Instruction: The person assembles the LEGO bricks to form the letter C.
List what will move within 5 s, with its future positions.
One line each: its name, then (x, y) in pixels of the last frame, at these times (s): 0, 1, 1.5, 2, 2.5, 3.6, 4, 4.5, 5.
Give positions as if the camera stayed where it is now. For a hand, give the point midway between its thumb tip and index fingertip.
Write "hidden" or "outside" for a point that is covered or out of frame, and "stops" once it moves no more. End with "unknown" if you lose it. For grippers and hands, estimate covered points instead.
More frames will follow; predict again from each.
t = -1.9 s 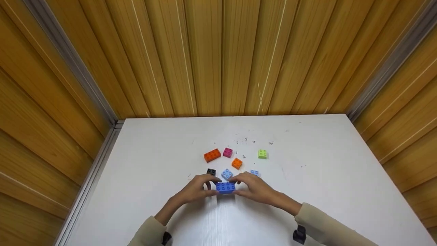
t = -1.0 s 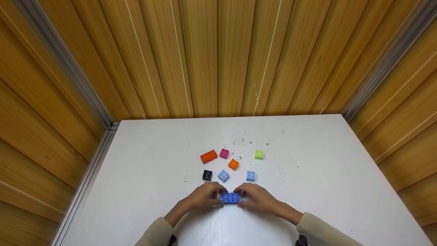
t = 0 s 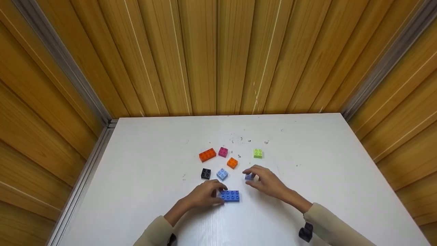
small light blue LEGO brick: (249, 176) (251, 179) (252, 180) (244, 186) (243, 190) (241, 193) stops
left hand: (229, 198) (231, 198) (231, 199) (232, 197) (233, 196) (233, 196) (233, 195) (226, 176) (224, 178)
right hand: (248, 181) (251, 183) (252, 183) (245, 189) (242, 194) stops

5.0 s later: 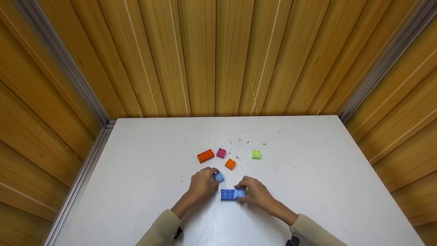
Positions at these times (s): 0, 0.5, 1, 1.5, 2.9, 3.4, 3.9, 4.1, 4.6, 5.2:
small light blue LEGO brick: (219, 177) (218, 180) (215, 182) (215, 182) (217, 192) stops
left hand: (222, 179) (222, 182) (217, 187) (216, 186) (222, 194) stops

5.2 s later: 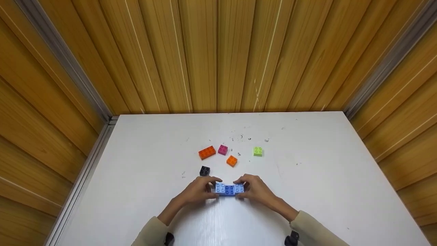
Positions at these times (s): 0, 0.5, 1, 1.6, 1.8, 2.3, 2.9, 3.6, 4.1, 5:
small black LEGO brick: (205, 171) (205, 171) (206, 170) (208, 173) (210, 174) (218, 184) (220, 186) stops
small orange LEGO brick: (232, 161) (232, 161) (232, 161) (232, 161) (232, 161) (232, 161) (232, 161) (232, 161) (232, 161) (219, 167)
left hand: (223, 191) (206, 175) (211, 173) (213, 176) (215, 177) (222, 187) (225, 189) (224, 181) (233, 163) (223, 171)

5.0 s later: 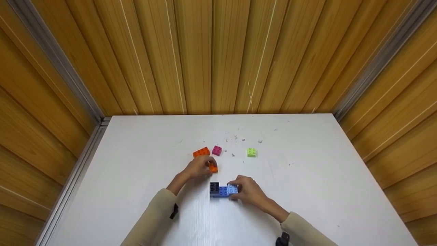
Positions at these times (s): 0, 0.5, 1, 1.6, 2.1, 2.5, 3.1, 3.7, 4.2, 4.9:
small orange LEGO brick: (213, 168) (202, 175) (203, 174) (211, 183) (214, 185) stops
left hand: (217, 172) (207, 177) (209, 176) (215, 184) (219, 187) (219, 188) (216, 188) (218, 154) (222, 153) (228, 159)

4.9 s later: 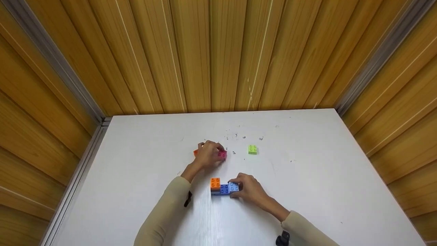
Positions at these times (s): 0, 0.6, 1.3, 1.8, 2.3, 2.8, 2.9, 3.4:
small pink LEGO brick: (223, 155) (218, 159) (214, 180) stops
left hand: (229, 157) (225, 161) (222, 183) (223, 184) (223, 185) (222, 187) (222, 186) (223, 183)
right hand: (233, 192) (233, 192) (233, 192) (233, 192) (233, 191) (233, 188) (236, 186) (220, 155)

